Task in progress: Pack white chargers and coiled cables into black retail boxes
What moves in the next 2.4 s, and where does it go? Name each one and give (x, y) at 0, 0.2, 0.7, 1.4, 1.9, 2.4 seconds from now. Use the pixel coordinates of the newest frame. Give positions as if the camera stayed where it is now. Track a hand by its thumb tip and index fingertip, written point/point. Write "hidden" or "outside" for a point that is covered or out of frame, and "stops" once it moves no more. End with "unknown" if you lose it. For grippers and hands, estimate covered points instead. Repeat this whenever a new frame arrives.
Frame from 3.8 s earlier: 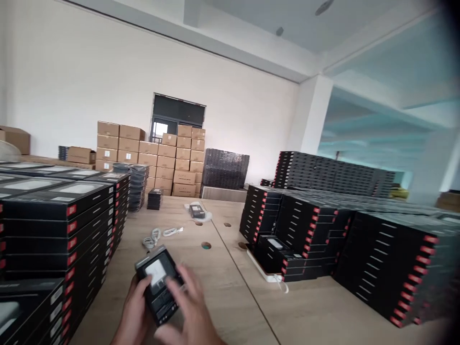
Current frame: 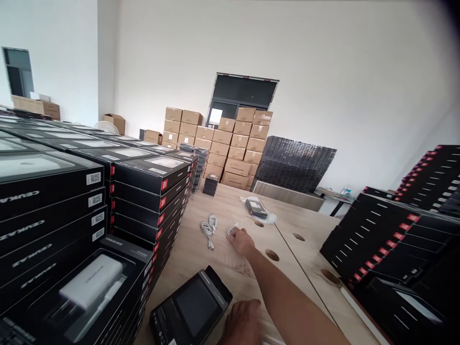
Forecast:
coiled white cable: (233, 232) (244, 235) outside outside outside (286, 344)
left hand: outside/(265, 308) (253, 294)/(240, 277) (287, 338)/outside outside/(284, 341) (282, 344)/outside (257, 328)/(263, 342)
right hand: (227, 231)/(230, 229) (237, 247)/(242, 249) (291, 333)/(283, 319) (329, 330)/(319, 332) (306, 331)/(295, 334) (290, 333)/(286, 342)

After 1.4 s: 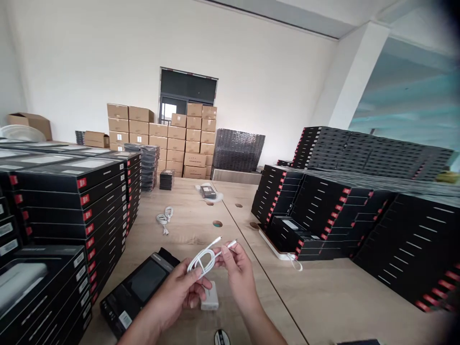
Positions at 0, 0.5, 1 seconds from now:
left hand: (203, 264)/(205, 266) (202, 268)/(202, 278) (190, 267)/(194, 273)
right hand: (221, 244)/(220, 250) (218, 254)/(213, 259) (207, 259)/(204, 265)

